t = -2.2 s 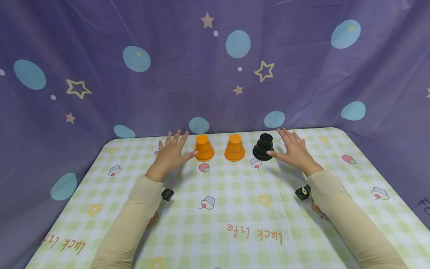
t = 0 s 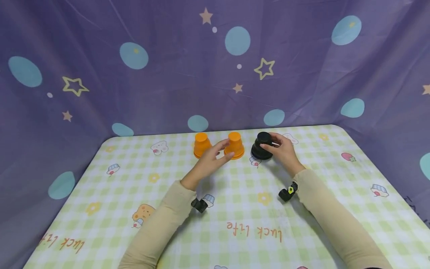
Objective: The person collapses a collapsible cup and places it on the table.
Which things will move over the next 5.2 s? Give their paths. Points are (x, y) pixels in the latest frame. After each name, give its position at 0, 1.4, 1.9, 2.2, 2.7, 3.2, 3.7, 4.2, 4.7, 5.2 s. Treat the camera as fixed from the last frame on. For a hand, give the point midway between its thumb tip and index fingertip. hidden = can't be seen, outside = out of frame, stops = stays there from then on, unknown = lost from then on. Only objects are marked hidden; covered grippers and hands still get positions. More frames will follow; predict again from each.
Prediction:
black collapsible cup: (263, 146) (240, 158) (238, 160) (237, 160) (233, 160) (235, 162) stops
left hand: (227, 147) (222, 150) (224, 154) (223, 152) (219, 151) (221, 151) stops
right hand: (259, 139) (237, 152) (235, 154) (235, 155) (235, 155) (239, 149) (234, 150) (231, 153) stops

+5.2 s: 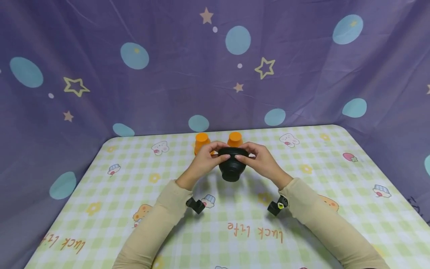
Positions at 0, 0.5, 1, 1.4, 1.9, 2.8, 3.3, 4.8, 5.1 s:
black collapsible cup: (232, 164) (232, 160) (233, 157) (237, 151) (238, 149) (233, 153) (233, 161) (233, 155) (232, 155)
left hand: (225, 152) (224, 148) (223, 145) (222, 144) (223, 142) (222, 145) (223, 149) stops
right hand: (232, 155) (231, 151) (232, 148) (237, 143) (239, 141) (235, 148) stops

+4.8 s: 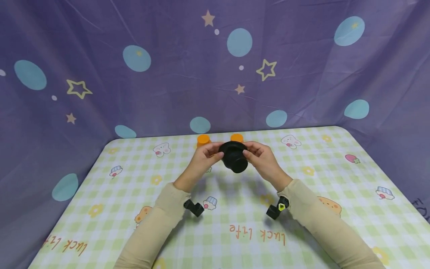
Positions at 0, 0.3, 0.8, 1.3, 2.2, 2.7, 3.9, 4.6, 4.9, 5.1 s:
black collapsible cup: (234, 157) (233, 156) (231, 158) (234, 164) (234, 161) (235, 162) (232, 163) (234, 166) (234, 166) (235, 163)
left hand: (221, 149) (221, 150) (221, 147) (226, 152) (223, 151) (225, 151) (225, 151) (228, 155) (227, 154) (224, 150)
right hand: (236, 148) (235, 149) (235, 152) (230, 155) (234, 152) (234, 152) (234, 156) (230, 158) (231, 157) (234, 154)

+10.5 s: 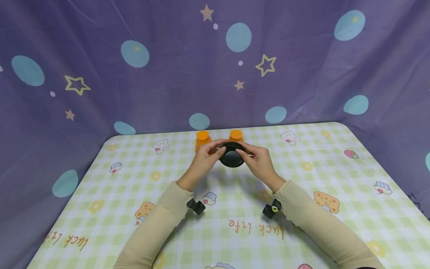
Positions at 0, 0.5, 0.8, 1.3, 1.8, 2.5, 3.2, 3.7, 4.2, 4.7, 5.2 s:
right hand: (232, 146) (234, 145) (236, 144) (235, 148) (227, 156) (230, 152) (233, 150) (233, 155) (229, 157) (233, 151) (236, 150)

